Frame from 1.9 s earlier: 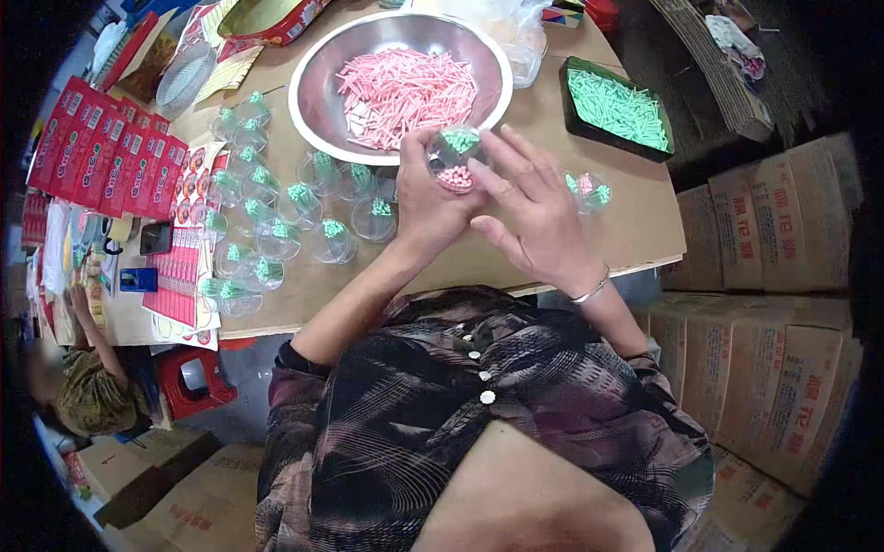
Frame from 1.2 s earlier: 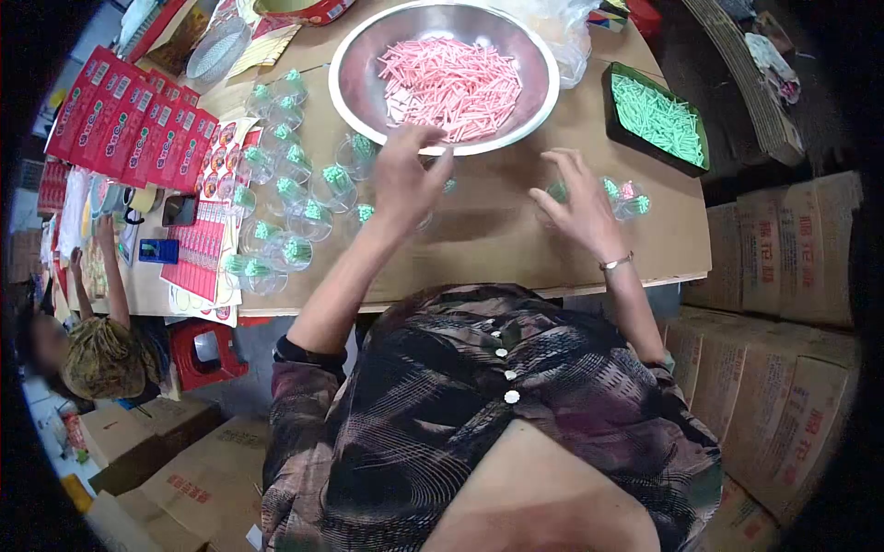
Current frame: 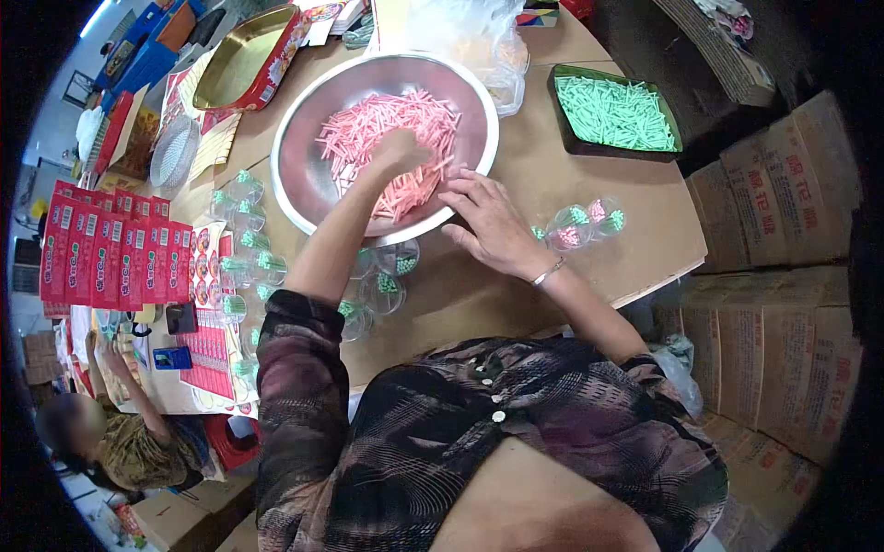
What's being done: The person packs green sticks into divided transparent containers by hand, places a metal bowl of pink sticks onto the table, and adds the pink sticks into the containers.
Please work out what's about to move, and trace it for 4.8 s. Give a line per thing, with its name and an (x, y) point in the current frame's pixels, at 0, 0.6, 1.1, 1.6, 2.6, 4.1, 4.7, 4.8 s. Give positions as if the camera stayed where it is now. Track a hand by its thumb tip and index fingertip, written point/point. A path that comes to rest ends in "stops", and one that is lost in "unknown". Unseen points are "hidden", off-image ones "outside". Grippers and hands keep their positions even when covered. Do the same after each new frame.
bunch of pink sticks: hidden (388, 171) (394, 133) (413, 120) (434, 151) (450, 171) (424, 153) (425, 162)
left hand: (424, 152)/(410, 160) (398, 184)/(401, 169) (394, 178)/(373, 137) (363, 136)/(357, 131) (440, 280)/(436, 273) (407, 285)/(377, 262) (363, 188)/(344, 177) (376, 264)/(350, 244)
right hand: (450, 225)/(446, 192) (388, 157)/(389, 150) (383, 129)/(399, 136) (397, 118)/(406, 126) (425, 125)/(418, 126) (435, 150)/(430, 159) (405, 151)/(410, 160) (407, 156)/(413, 166)

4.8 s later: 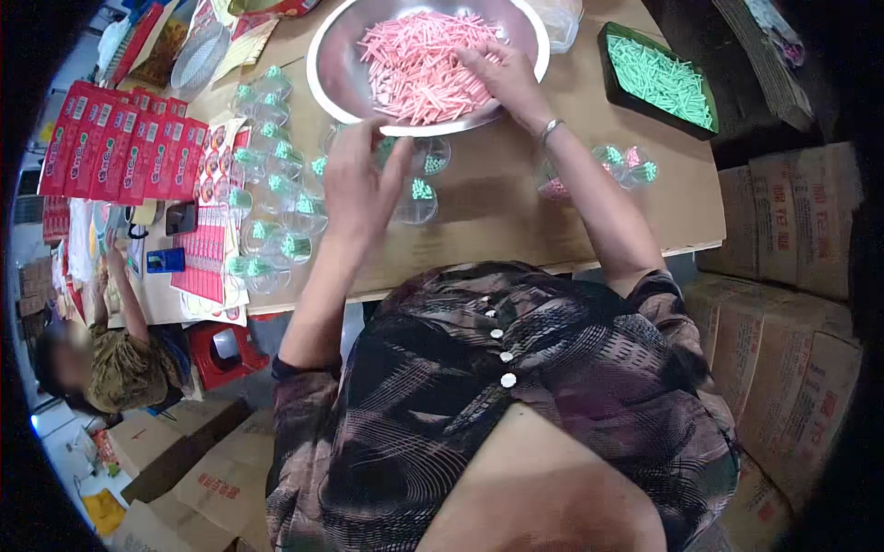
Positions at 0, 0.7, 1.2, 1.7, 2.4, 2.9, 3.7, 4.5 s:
clear divided container with sticks: (416, 201) (434, 216) (438, 202) (466, 188) (482, 177) (470, 152) (438, 50) (408, 56)
bunch of pink sticks: (477, 66) (491, 125) (501, 174) (502, 176) (493, 197) (476, 170) (426, 53) (389, 61)
left hand: (412, 147)/(386, 125) (446, 237)/(416, 195) (458, 221)/(421, 179) (506, 206)/(470, 155) (504, 199)/(473, 151) (495, 173)/(462, 125) (466, 61)/(425, 22) (439, 64)/(388, 23)
right hand: (460, 56)/(463, 69) (465, 149)/(482, 159) (479, 167)/(492, 174) (458, 166)/(481, 166) (479, 211)/(496, 213) (464, 187)/(475, 189) outside (453, 12)/(451, 4)

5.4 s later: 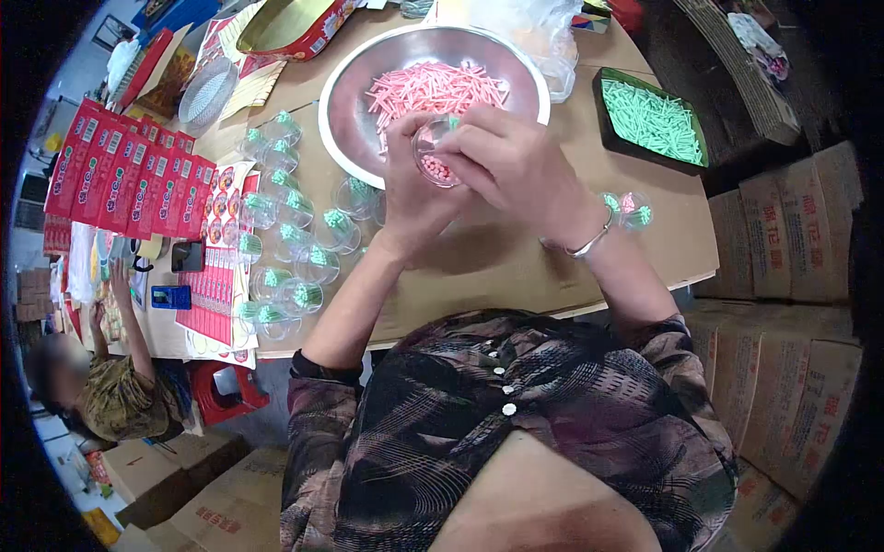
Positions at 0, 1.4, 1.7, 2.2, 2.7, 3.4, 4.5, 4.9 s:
clear divided container with sticks: (441, 153) (442, 172) (445, 183) (497, 176) (541, 172) (547, 171) stops
bunch of pink sticks: (437, 170) (435, 190) (465, 187) (505, 184) (537, 182) (541, 177) hidden hidden
left hand: (476, 169)/(426, 116) (473, 195)/(426, 145) (498, 204)/(459, 158) (533, 209)/(528, 177) (504, 261)/(498, 217) (435, 175)/(411, 159) (453, 131)/(449, 114) (440, 118)/(444, 114)
right hand: (467, 144)/(459, 137) (470, 176)/(461, 170) (473, 185)/(467, 170) (509, 249)/(515, 173) (534, 191)/(537, 150) (546, 157)/(548, 137) (463, 97)/(458, 95) (447, 102)/(454, 64)

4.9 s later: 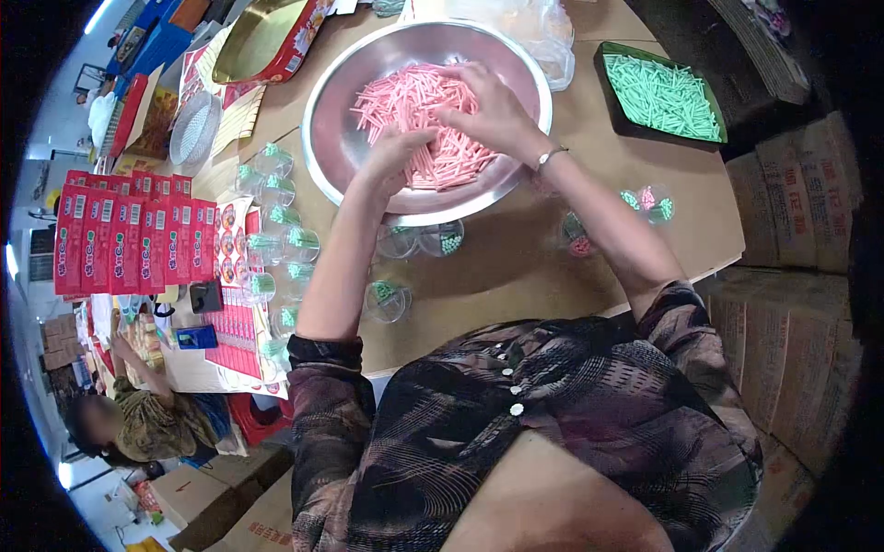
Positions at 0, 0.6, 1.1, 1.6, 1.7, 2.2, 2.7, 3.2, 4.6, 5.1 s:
clear divided container with sticks: (442, 239) (442, 239) (442, 239) (442, 239) (442, 239) (442, 239) (442, 239) (442, 239) (452, 242) (448, 276)
bunch of pink sticks: hidden (429, 118) (438, 115) (440, 118) (435, 106) (429, 113) (424, 123) (422, 129) hidden (526, 265)
left hand: (431, 133)/(435, 124) (449, 137)/(451, 121) (463, 145)/(419, 91) (453, 150)/(414, 98) (443, 133)/(417, 94) (412, 109)/(430, 106) (393, 110)/(410, 116) (391, 121)/(411, 122) (479, 249)/(431, 233) (481, 276)/(424, 243)
right hand: (433, 117)/(435, 71) (425, 114)/(422, 83) (416, 115)/(430, 120) (419, 122)/(427, 125) (430, 105)/(436, 111) (428, 86)/(420, 104) (424, 100)/(420, 91) (400, 128)/(413, 123) (500, 269)/(507, 265) (512, 264)/(525, 266)

